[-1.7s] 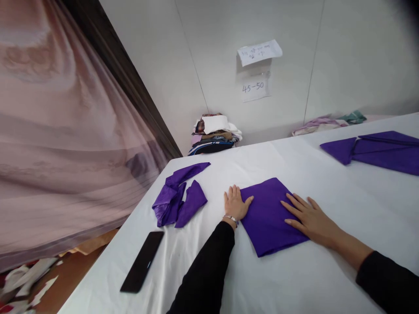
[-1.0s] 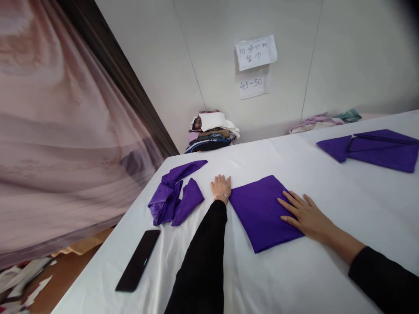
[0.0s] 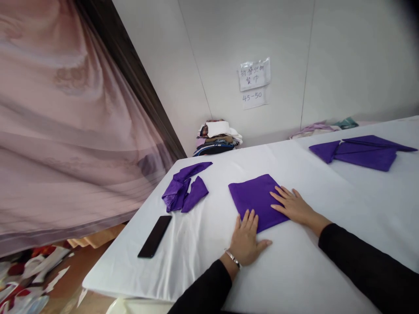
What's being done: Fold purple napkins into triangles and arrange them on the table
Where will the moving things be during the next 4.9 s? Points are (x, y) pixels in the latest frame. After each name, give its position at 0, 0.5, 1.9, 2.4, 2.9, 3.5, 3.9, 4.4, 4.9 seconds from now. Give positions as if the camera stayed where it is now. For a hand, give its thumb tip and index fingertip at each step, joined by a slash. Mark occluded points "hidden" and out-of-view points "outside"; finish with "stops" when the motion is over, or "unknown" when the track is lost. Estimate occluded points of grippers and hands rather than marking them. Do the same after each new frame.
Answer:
left hand: (268, 238)/(258, 213) (254, 209)/(243, 196) (253, 204)/(239, 195) (252, 205)/(239, 195) (252, 205)/(240, 195) (237, 185)/(228, 182) (240, 199)/(231, 191) (269, 251)/(258, 222) (272, 254)/(259, 223)
right hand: (273, 207)/(270, 193) (273, 206)/(270, 193) (253, 199)/(252, 185) (257, 181)/(258, 174) (248, 198)/(245, 187) (248, 198)/(246, 186) (248, 198)/(246, 187) (241, 205)/(237, 192) (221, 204)/(217, 194)

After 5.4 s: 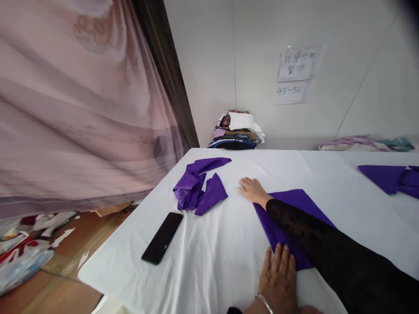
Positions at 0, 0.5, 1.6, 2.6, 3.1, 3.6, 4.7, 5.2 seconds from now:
purple cloth napkin: (291, 218) (291, 218) (291, 218) (299, 223) (309, 241) (308, 244) (337, 262) (314, 250)
left hand: outside/(295, 255) (296, 272)/(291, 253) (282, 258)/(286, 245) (318, 252)/(320, 247) (304, 268)/(318, 271) (302, 283)/(314, 276) outside/(335, 287) (311, 308)/(307, 263)
right hand: (238, 188)/(237, 182) (301, 189)/(297, 185) (307, 298)/(290, 252) (348, 274)/(333, 242) (362, 299)/(337, 284) (342, 295)/(316, 282) (410, 306)/(378, 292) (309, 229)/(298, 218)

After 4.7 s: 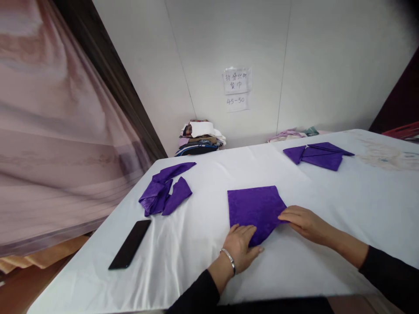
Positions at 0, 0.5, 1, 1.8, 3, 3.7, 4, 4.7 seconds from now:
purple cloth napkin: (255, 211) (247, 210) (243, 211) (242, 210) (245, 210) (247, 201) stops
left hand: (261, 249)/(258, 228) (248, 248)/(244, 221) (230, 247)/(231, 223) (224, 248)/(226, 230) (219, 250)/(222, 235) (256, 216)/(242, 202) stops
right hand: (288, 220)/(276, 220) (247, 199)/(240, 194) (236, 198)/(231, 193) (234, 196)/(230, 189) (233, 193)/(231, 188) (232, 192)/(229, 187) (238, 186)/(237, 185) (244, 189)/(242, 182)

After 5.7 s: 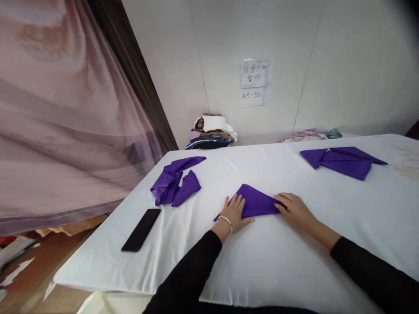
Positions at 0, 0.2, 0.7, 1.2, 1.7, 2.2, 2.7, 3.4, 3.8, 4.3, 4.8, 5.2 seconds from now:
left hand: (254, 219)/(246, 199) (264, 222)/(257, 201) (252, 218)/(244, 201) (220, 221)/(218, 216) (216, 217)/(216, 219) (212, 217)/(214, 220) (227, 208)/(229, 203) (243, 210)/(237, 196) (245, 208)/(237, 196) (233, 206)/(227, 197) (232, 206)/(226, 197) (222, 206)/(216, 198)
right hand: (275, 205)/(270, 198) (250, 206)/(244, 195) (259, 207)/(257, 193) (267, 204)/(265, 191) stops

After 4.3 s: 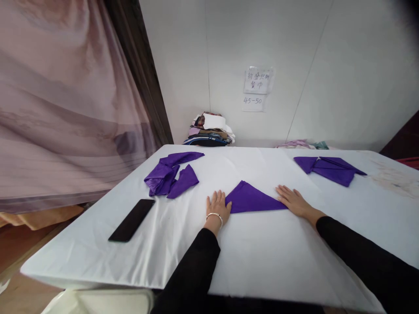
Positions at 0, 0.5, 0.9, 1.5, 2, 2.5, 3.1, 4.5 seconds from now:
purple cloth napkin: (248, 200) (248, 200) (248, 200) (248, 200) (244, 201) (246, 208) (245, 218) (246, 204)
left hand: (231, 202)/(225, 193) (230, 202)/(223, 193) (220, 201)/(213, 193) (224, 202)/(220, 195) (222, 209)/(220, 200) (234, 227)/(230, 214) (236, 217)/(239, 220) (226, 203)/(223, 199)
right hand: (279, 198)/(276, 189) (246, 211)/(242, 196) (273, 206)/(269, 194) (254, 212)/(249, 197) (263, 212)/(260, 196) (244, 239)/(233, 222) (252, 234)/(248, 242) (252, 190)/(249, 182)

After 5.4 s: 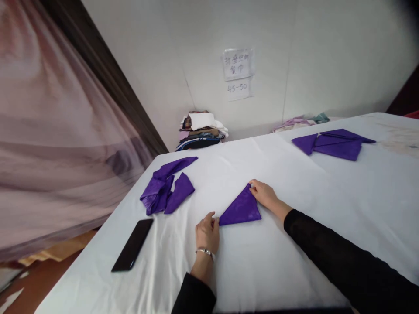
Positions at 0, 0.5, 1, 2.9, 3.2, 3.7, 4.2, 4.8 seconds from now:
purple cloth napkin: (242, 209) (242, 210) (244, 210) (245, 208) (250, 206) stops
left hand: (216, 219)/(216, 213) (219, 225)/(217, 219) (218, 225)/(217, 214) (239, 213)/(238, 201) (253, 217)/(245, 200) stops
right hand: (252, 189)/(249, 185) (253, 189)/(252, 186) (252, 190)/(253, 191) (247, 187)/(247, 188) (247, 187)/(247, 187) (232, 198)/(230, 186) (233, 183)/(233, 174) (229, 190)/(228, 181)

